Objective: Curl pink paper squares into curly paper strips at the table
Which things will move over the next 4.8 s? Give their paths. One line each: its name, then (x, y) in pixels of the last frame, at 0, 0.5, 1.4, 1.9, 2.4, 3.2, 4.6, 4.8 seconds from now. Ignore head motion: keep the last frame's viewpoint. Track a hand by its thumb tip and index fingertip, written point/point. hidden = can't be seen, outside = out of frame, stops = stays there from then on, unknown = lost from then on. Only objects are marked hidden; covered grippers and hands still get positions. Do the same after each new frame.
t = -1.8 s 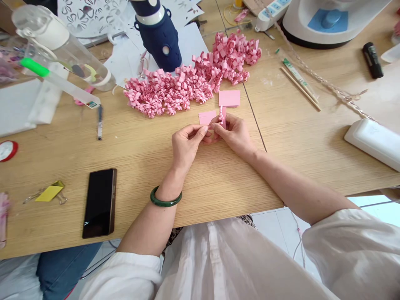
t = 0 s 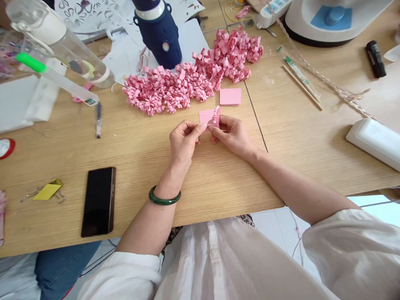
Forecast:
right hand: (204, 125)/(212, 130) (206, 124)/(212, 129) (206, 124)/(211, 129) (203, 126)/(209, 128) (205, 126)/(207, 128) (204, 125)/(206, 123) (203, 128)/(205, 129) (203, 129)/(206, 130)

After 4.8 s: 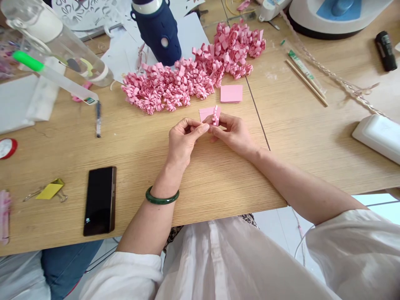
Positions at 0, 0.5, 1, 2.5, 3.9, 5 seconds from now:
pink curled paper strip: (216, 117) (213, 116) (213, 117) (220, 113) (210, 116) (207, 117)
left hand: (212, 125)/(200, 128) (211, 125)/(197, 128) (211, 124)/(201, 128) (194, 110)/(195, 114) (207, 121)/(201, 128) (210, 120)/(199, 130)
right hand: (203, 127)/(206, 128) (203, 127)/(205, 128) (204, 127)/(206, 128) (207, 118)/(214, 125) (206, 125)/(211, 128) (204, 124)/(208, 127)

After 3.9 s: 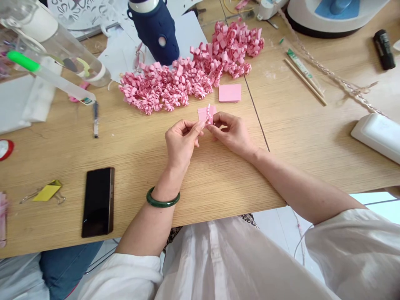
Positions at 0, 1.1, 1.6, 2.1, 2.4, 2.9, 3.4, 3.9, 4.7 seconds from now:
left hand: (206, 121)/(200, 128) (209, 120)/(197, 130) (209, 119)/(198, 130) (201, 115)/(200, 120) (206, 118)/(205, 122) (207, 119)/(206, 121) (207, 121)/(204, 123) stops
right hand: (204, 124)/(210, 128) (202, 124)/(207, 127) (202, 124)/(207, 127) (207, 118)/(211, 123) (209, 116)/(212, 123) (208, 118)/(212, 124) (208, 121)/(210, 125) (207, 121)/(210, 125) (204, 122)/(208, 126)

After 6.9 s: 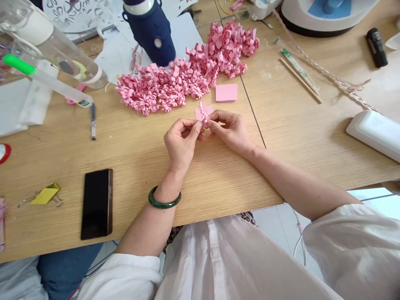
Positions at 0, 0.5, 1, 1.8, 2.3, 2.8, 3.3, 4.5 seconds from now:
pink curled paper strip: (204, 115) (204, 114) (203, 115) (200, 116) (201, 116) (200, 115) (198, 115) (193, 120)

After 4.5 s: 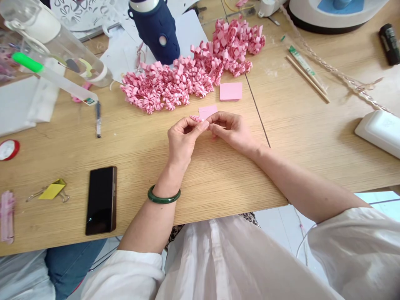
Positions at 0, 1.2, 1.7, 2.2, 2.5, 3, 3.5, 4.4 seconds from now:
pink curled paper strip: (197, 119) (202, 114) (203, 113) (211, 110) (217, 112) (222, 108) (221, 112) (221, 113)
left hand: (209, 121)/(201, 128) (206, 120)/(207, 121) (204, 118)/(206, 120) (205, 117)/(200, 117) (209, 119)/(205, 119) (204, 116)/(205, 119) (206, 118)/(207, 122) (209, 117)/(208, 125)
right hand: (203, 126)/(206, 127) (207, 122)/(211, 125) (207, 121)/(212, 125) (209, 112)/(217, 119) (204, 117)/(212, 124) (209, 117)/(218, 123) (208, 119)/(214, 124) (205, 120)/(213, 123)

